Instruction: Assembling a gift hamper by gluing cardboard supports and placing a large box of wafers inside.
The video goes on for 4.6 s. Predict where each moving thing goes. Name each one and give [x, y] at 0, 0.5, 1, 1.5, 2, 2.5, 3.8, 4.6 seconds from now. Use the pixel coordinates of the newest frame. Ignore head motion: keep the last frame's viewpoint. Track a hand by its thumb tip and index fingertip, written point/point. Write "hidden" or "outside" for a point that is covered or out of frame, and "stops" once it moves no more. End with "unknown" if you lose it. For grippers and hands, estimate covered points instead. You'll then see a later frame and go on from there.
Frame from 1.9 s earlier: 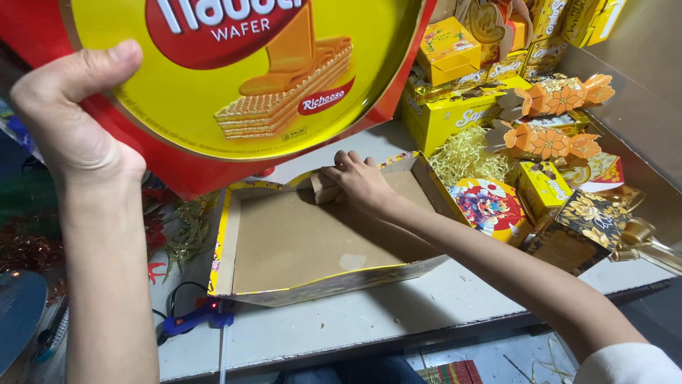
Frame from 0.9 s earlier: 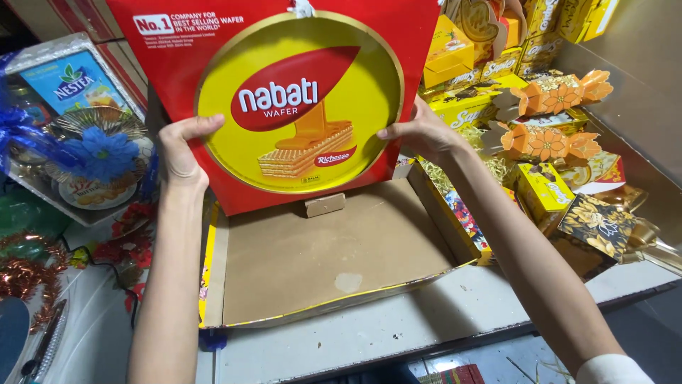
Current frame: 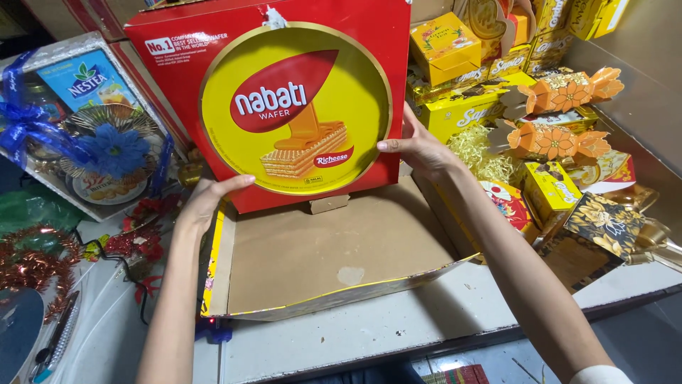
red Nabati wafer box: [292, 110] [301, 109] [309, 97] [308, 105] [307, 109] [307, 107] [320, 121] [318, 112]
left hand: [258, 186]/[244, 162] [267, 194]/[248, 163] [272, 186]/[245, 148] [273, 196]/[251, 167] [273, 202]/[251, 171] [274, 198]/[256, 165] [291, 165]/[270, 160] [270, 131]/[256, 126]
right hand: [375, 148]/[388, 90] [378, 146]/[390, 92] [387, 135]/[391, 95] [386, 140]/[394, 96] [388, 142]/[395, 96] [389, 132]/[387, 87] [370, 129]/[366, 101] [361, 120]/[372, 107]

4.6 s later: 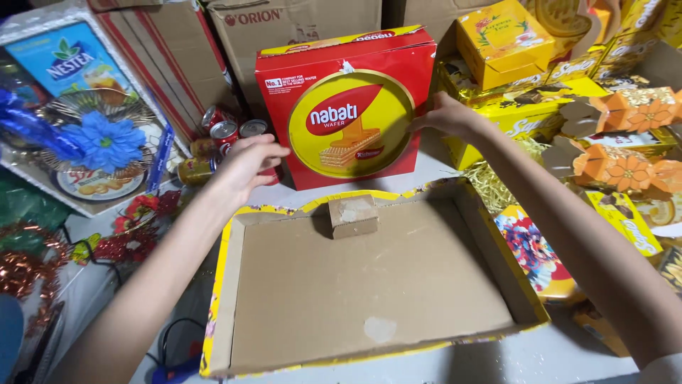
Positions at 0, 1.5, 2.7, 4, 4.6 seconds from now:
small cardboard support block: [353, 215] [345, 212] [360, 190] [362, 177] [357, 198]
blue hot glue gun: [176, 373] [197, 216] [296, 214] [302, 219] [301, 221]
left hand: [290, 151]/[270, 136] [218, 252]/[217, 204] [296, 238]/[300, 237] [305, 245]/[304, 237] [303, 248]/[301, 244]
right hand: [403, 135]/[416, 118] [358, 247]/[355, 210] [372, 177]/[357, 196] [380, 169]/[364, 172] [366, 200]/[352, 184]

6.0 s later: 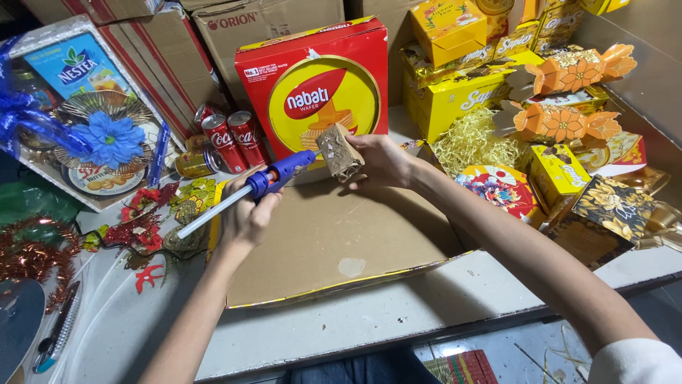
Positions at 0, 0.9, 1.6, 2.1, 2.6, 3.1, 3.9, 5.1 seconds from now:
small cardboard support block: [340, 151] [342, 145] [339, 147] [336, 152] [333, 163] [338, 153] [332, 169] [326, 175]
blue hot glue gun: [277, 175] [288, 183] [285, 181] [279, 179] [278, 180] [284, 182] [165, 159] [220, 314]
left hand: [281, 196]/[282, 195] [285, 207]/[286, 205] [285, 204]/[283, 199] [283, 202]/[286, 197] [283, 202]/[283, 201] [282, 209]/[282, 203] [189, 187]/[172, 156] [324, 198]/[318, 150]
right hand: [346, 131]/[333, 149] [353, 125]/[338, 145] [345, 134]/[334, 143] [343, 141]/[333, 150] [335, 153]/[325, 156] [339, 143]/[341, 151] [332, 188]/[335, 154] [324, 188]/[326, 159]

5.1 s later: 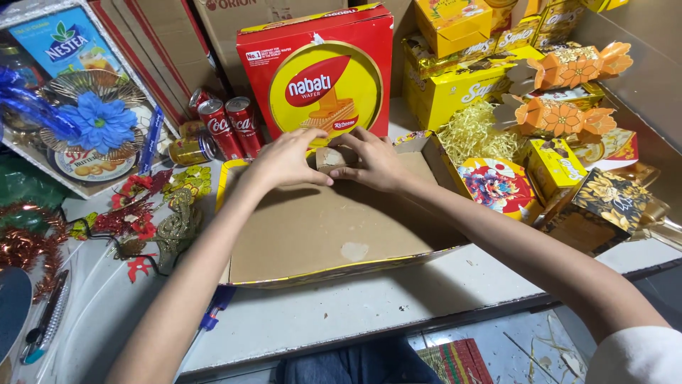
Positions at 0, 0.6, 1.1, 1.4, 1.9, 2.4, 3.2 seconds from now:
left hand: [329, 184]/[324, 135] [324, 179]/[319, 149] [321, 181]/[320, 156] [319, 181]/[320, 155] [321, 175]/[326, 160] [322, 177]/[321, 165] [146, 240]/[185, 222]
right hand: [329, 175]/[331, 146] [330, 177]/[331, 147] [338, 162]/[337, 151] [341, 168]/[345, 152] [349, 176]/[345, 157] [354, 171]/[348, 162] [355, 177]/[342, 159]

